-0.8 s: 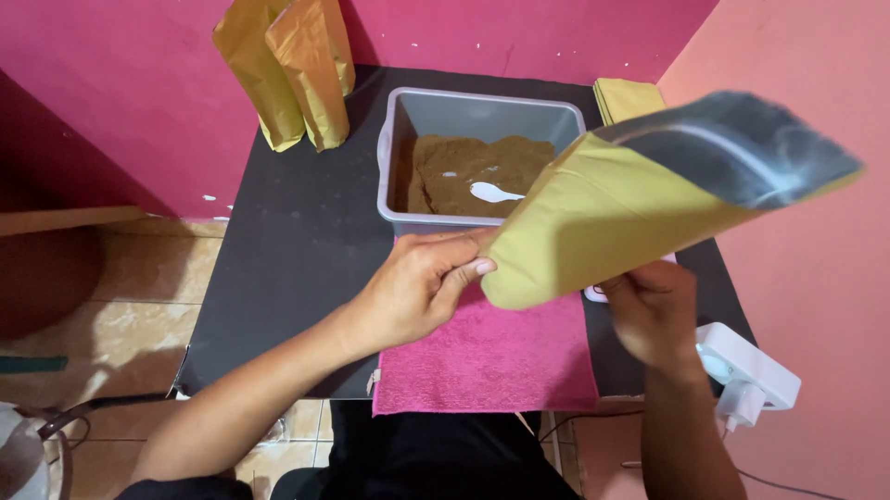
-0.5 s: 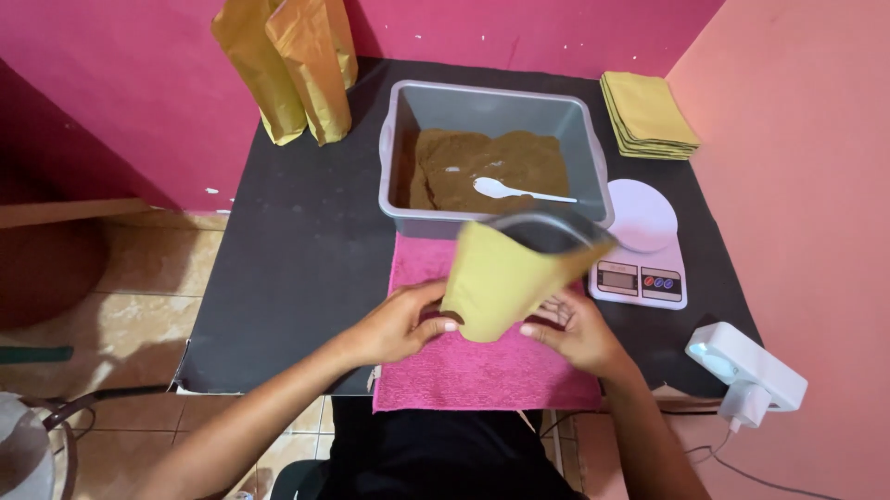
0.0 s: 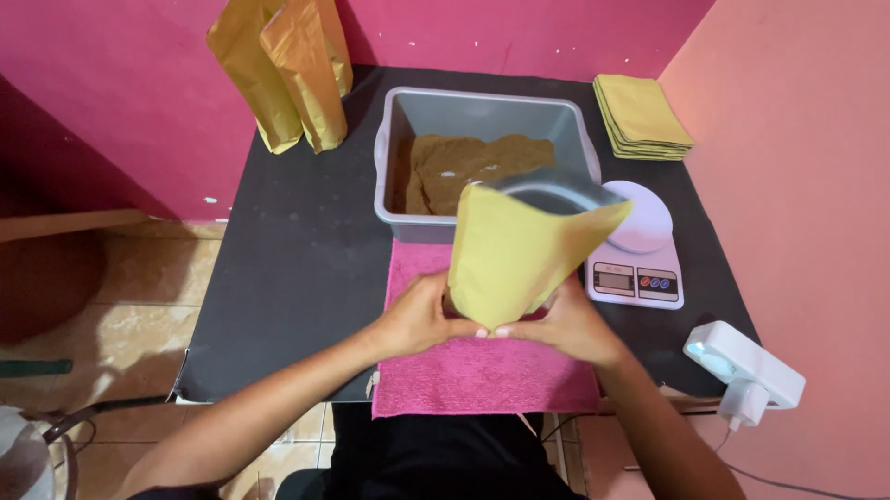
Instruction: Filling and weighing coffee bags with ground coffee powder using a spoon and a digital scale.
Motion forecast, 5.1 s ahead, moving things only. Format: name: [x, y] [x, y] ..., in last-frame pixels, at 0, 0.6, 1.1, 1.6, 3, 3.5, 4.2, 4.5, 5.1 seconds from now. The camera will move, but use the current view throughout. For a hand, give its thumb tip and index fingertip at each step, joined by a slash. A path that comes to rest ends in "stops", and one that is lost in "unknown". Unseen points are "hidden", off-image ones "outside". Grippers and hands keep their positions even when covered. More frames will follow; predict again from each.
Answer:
yellow foil-lined coffee pouch: [526, 247] [527, 267] [632, 172] [516, 275] [529, 243] [513, 273] [683, 150] [528, 275] [576, 210]
left hand: [483, 334]/[480, 291] [470, 353]/[470, 278] [511, 302]/[509, 241] [472, 351]/[473, 296] [491, 329]/[487, 276] [473, 347]/[474, 291] [526, 300]/[532, 204] [479, 350]/[482, 292] [510, 320]/[504, 261]
right hand: [503, 334]/[511, 274] [505, 350]/[510, 292] [526, 309]/[543, 244] [499, 349]/[507, 292] [497, 329]/[508, 271] [495, 347]/[502, 287] [550, 298]/[568, 242] [492, 350]/[504, 292] [517, 325]/[530, 266]

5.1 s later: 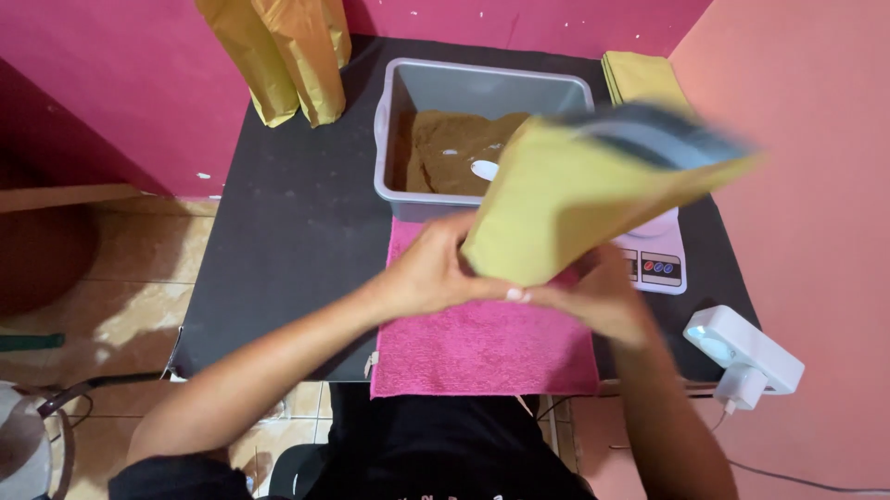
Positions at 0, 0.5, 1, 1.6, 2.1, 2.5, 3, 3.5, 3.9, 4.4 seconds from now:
yellow foil-lined coffee pouch: [591, 187] [528, 253] [632, 152] [526, 241] [735, 153] [528, 246] [536, 259] [526, 260] [516, 266] [510, 279]
left hand: [520, 300]/[515, 240] [477, 323]/[479, 251] [529, 293]/[528, 219] [489, 322]/[488, 267] [546, 286]/[565, 174] [490, 322]/[492, 262] [560, 264]/[567, 192] [612, 220]/[622, 207] [567, 232]/[569, 213] [472, 239]/[447, 239]
right hand: [524, 305]/[539, 246] [495, 331]/[507, 274] [537, 290]/[558, 231] [500, 322]/[509, 264] [557, 280]/[587, 224] [506, 324]/[514, 263] [571, 262]/[588, 189] [619, 215]/[609, 246] [599, 228]/[596, 255] [608, 251]/[599, 268]

